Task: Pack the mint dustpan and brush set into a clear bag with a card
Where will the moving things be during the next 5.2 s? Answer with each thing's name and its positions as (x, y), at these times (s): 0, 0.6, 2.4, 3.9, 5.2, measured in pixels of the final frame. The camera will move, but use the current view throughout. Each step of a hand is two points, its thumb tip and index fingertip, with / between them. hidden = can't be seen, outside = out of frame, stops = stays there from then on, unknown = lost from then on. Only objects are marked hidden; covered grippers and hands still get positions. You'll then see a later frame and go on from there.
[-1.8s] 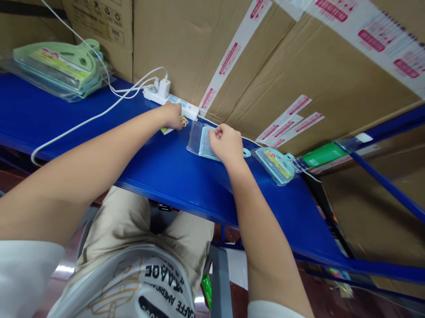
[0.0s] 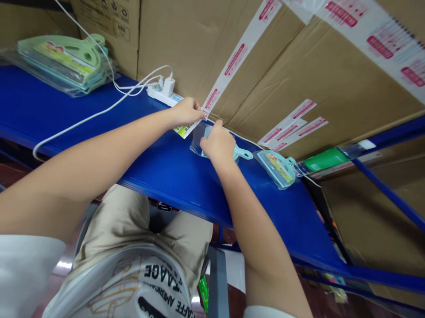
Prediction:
mint dustpan and brush set in clear bag: (210, 143) (212, 150) (220, 148) stops
yellow-green printed card: (189, 126) (196, 138) (208, 145) (213, 143) (212, 141)
left hand: (200, 120)/(200, 119) (202, 137)/(208, 138) (207, 141)/(208, 126) (211, 137)/(210, 127) (211, 137)/(209, 126)

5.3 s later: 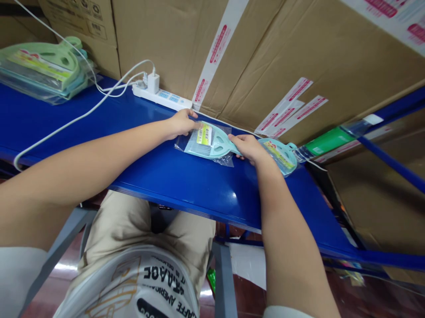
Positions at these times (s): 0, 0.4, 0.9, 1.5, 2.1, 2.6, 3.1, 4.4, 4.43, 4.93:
left hand: (203, 131)/(199, 120) (204, 139)/(202, 124) (199, 136)/(203, 124) (199, 137)/(204, 126) (202, 132)/(202, 122) (198, 136)/(206, 124) (196, 142)/(207, 125) (189, 132)/(190, 119) (188, 133)/(189, 119) (183, 132)/(187, 116)
right hand: (226, 137)/(229, 146) (226, 137)/(230, 146) (226, 137)/(230, 146) (226, 138)/(229, 147) (226, 137)/(232, 145) (226, 137)/(231, 145) (227, 137)/(232, 145) (232, 136)/(234, 143) (232, 137)/(235, 143) (237, 147)/(239, 144)

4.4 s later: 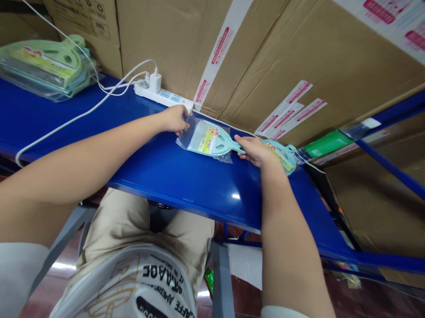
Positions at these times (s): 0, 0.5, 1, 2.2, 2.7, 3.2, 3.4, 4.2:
mint dustpan and brush set in clear bag: (212, 140) (211, 139) (213, 139) hidden (279, 157) stops
yellow-green printed card: (209, 139) (208, 138) (211, 138) hidden (277, 160) stops
left hand: (189, 132)/(190, 119) (184, 132)/(188, 116) (186, 136)/(197, 117) (196, 143)/(202, 142) (197, 144)/(203, 144) (195, 142)/(199, 143) (194, 141)/(199, 143) (145, 59)/(141, 45)
right hand: (232, 138)/(235, 144) (237, 148)/(240, 144) (239, 142)/(240, 139) unknown

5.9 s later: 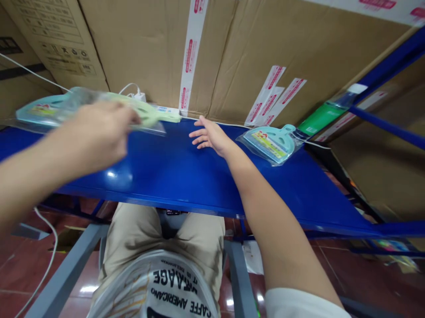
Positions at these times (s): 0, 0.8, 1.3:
light green dustpan and brush set in clear bag: (123, 112) (209, 128) (209, 130)
left hand: (119, 132)/(134, 124) (179, 123)/(184, 122) (184, 135)/(190, 136)
right hand: (188, 120)/(190, 128) (226, 114)/(233, 122) (224, 114)/(229, 113)

